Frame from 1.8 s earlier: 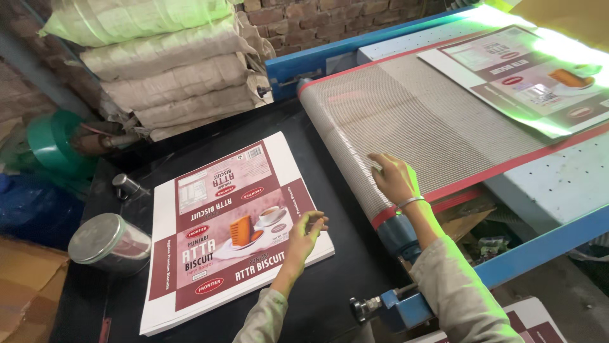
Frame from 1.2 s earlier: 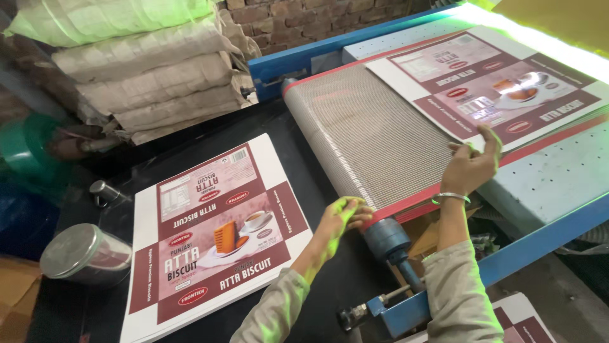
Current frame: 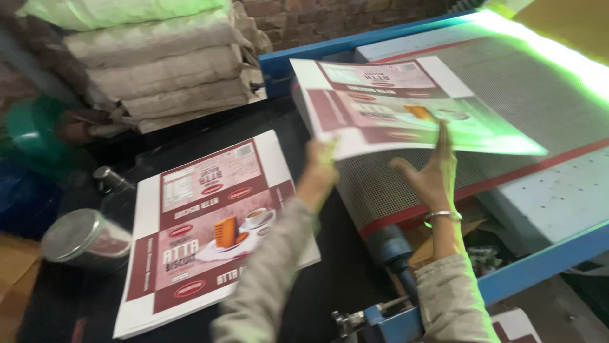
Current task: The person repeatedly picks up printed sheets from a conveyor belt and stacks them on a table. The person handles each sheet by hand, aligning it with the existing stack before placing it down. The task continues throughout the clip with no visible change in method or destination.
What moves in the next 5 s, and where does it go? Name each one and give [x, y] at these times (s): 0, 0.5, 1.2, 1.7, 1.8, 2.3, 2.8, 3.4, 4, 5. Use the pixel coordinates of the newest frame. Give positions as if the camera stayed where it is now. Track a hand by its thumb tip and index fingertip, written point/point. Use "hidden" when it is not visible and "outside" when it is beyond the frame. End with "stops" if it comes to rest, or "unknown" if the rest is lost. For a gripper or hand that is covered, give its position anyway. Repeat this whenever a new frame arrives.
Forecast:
printed biscuit carton sheet: [400, 103] [201, 179] [208, 217] [213, 212] [214, 213] [217, 209] [217, 209] [217, 209] [217, 209] hidden
printed biscuit carton sheet: hidden hidden hidden hidden [515, 86] [515, 86] [515, 86] [515, 86] [455, 102] [195, 220]
left hand: [327, 143]/[334, 133] [117, 262]/[116, 252] [144, 312]/[120, 295] [152, 335]/[135, 301] [154, 335]/[134, 299] [213, 278]/[196, 251] [327, 203]/[335, 202] [407, 182]/[415, 182] [423, 166]/[422, 164] [135, 307]/[128, 300]
right hand: [406, 160]/[441, 122] [323, 215]/[308, 200] [320, 253]/[313, 224] [313, 259]/[302, 225] [313, 257]/[300, 224] [331, 183]/[329, 154] [394, 146]/[397, 125] [456, 139]/[470, 110] [478, 141]/[508, 113] [319, 254]/[293, 242]

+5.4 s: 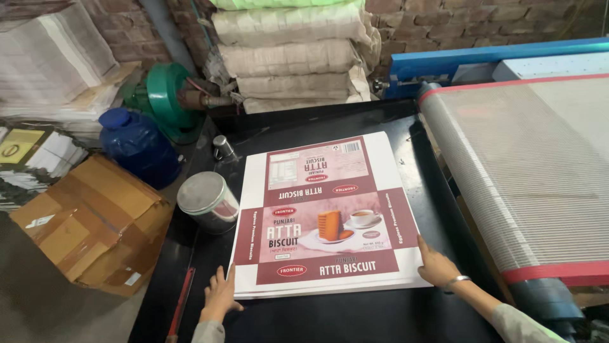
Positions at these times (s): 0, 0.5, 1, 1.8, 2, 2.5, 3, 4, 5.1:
printed biscuit carton sheet: hidden hidden outside outside outside outside outside [369, 172] [322, 208]
left hand: [237, 304]/[232, 264] [236, 296]/[239, 261] [274, 284]/[280, 253] [448, 252]/[450, 253] [473, 252]/[480, 257] [549, 244]/[557, 252] [577, 219]/[576, 230] [255, 220]/[253, 213] [241, 302]/[234, 270]
right hand: [424, 270]/[418, 235] [421, 269]/[413, 236] [446, 226]/[442, 197] [537, 200]/[534, 185] [564, 194]/[562, 181] outside outside [445, 235]/[434, 214] [423, 291]/[407, 245]

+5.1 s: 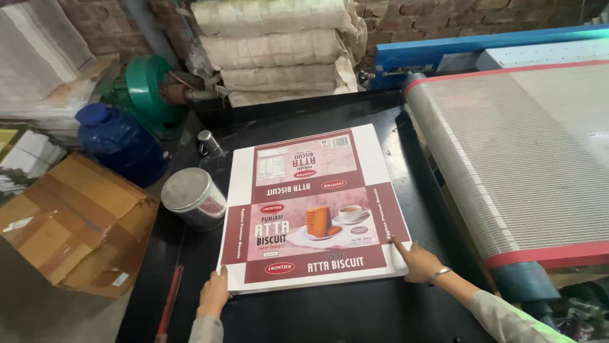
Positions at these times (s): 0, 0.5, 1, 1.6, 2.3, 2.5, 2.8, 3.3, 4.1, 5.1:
printed biscuit carton sheet: hidden outside outside outside outside outside outside outside [324, 204] [311, 199]
left hand: [229, 295]/[222, 264] [243, 300]/[234, 259] [360, 300]/[346, 262] [413, 250]/[413, 244] [513, 234]/[519, 235] [531, 219]/[541, 220] [537, 203]/[545, 203] [470, 177]/[471, 173] [235, 269]/[229, 262] [234, 295]/[229, 255]
right hand: [408, 277]/[392, 234] [427, 226]/[429, 188] [499, 198]/[509, 170] [518, 191]/[525, 167] [600, 179]/[603, 162] [594, 182]/[598, 164] [564, 187]/[569, 167] [524, 191]/[542, 162] [419, 271]/[392, 250] [404, 260]/[405, 227]

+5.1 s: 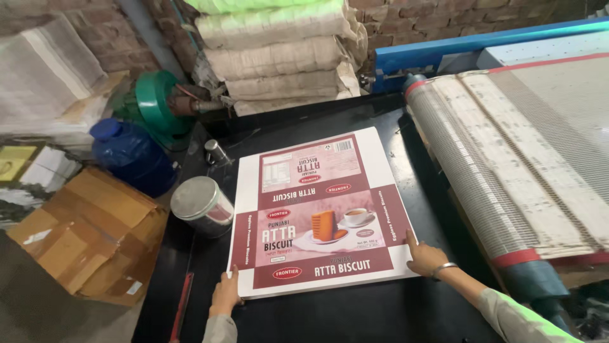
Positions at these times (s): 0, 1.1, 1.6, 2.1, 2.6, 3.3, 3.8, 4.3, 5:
printed biscuit carton sheet: [314, 204] [326, 199] [326, 199] [326, 199] [326, 199] hidden hidden hidden hidden
printed biscuit carton sheet: hidden outside outside outside [516, 139] [320, 210] [315, 205] stops
left hand: [241, 302]/[235, 262] [375, 230]/[372, 222] [517, 213]/[527, 217] [555, 208]/[566, 207] [363, 171]/[364, 160] [245, 281]/[226, 265] [241, 301]/[237, 268] [261, 288]/[261, 256] [385, 300]/[369, 263]
right hand: [411, 263]/[410, 230] [508, 187]/[507, 168] [560, 178]/[567, 156] [571, 181]/[577, 160] [481, 221]/[503, 166] [434, 281]/[403, 250] [427, 272]/[409, 238] [419, 307]/[404, 278] [497, 308]/[493, 289]

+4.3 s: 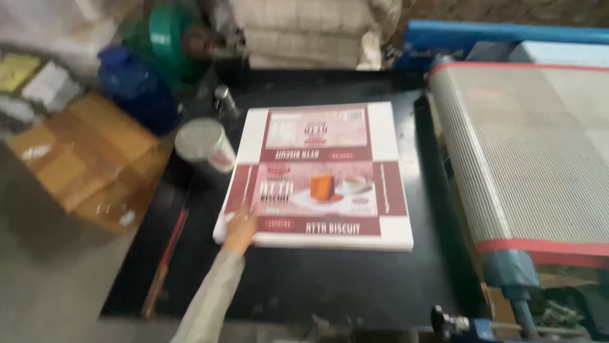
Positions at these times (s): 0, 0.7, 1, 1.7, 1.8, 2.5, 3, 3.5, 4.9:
printed biscuit carton sheet: hidden hidden outside outside outside outside [594, 135] [331, 166] [322, 165]
left hand: [255, 235]/[259, 206] [372, 265]/[363, 229] [373, 259]/[363, 227] [420, 236]/[409, 223] [438, 231]/[430, 223] [537, 196]/[536, 204] [410, 165]/[409, 156] [234, 214]/[233, 207] [238, 255]/[239, 214]
right hand: [412, 266]/[402, 239] [486, 277]/[486, 260] [538, 259]/[541, 248] outside outside outside [534, 218]/[581, 163] [412, 240]/[392, 221] [421, 222]/[425, 198]

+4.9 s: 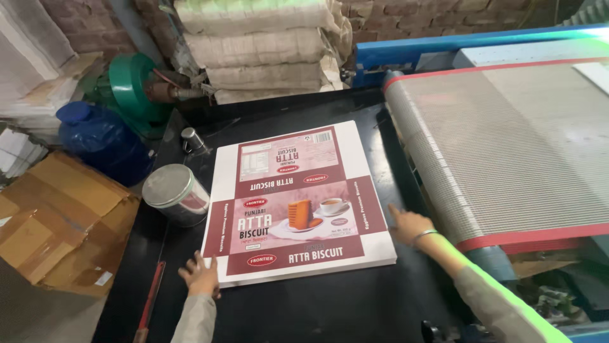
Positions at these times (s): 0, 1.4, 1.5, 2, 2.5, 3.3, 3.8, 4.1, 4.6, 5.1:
printed biscuit carton sheet: [596, 74] [596, 74] [596, 74] [553, 132] [394, 167] [291, 193] stops
left hand: [220, 294]/[216, 251] [448, 210]/[455, 213] [442, 211]/[449, 213] [400, 209]/[411, 217] [286, 250]/[290, 231] [217, 273]/[195, 256] [226, 289]/[212, 258] [234, 294]/[221, 254] [335, 263]/[325, 241] [358, 253]/[354, 244]
right hand: [392, 229]/[392, 205] [518, 171]/[525, 155] [530, 179]/[550, 155] [472, 185]/[469, 184] [371, 255]/[347, 235] [381, 258]/[370, 231] [384, 250]/[382, 219] [388, 231]/[381, 204] [444, 204]/[443, 189] [500, 183]/[506, 166]

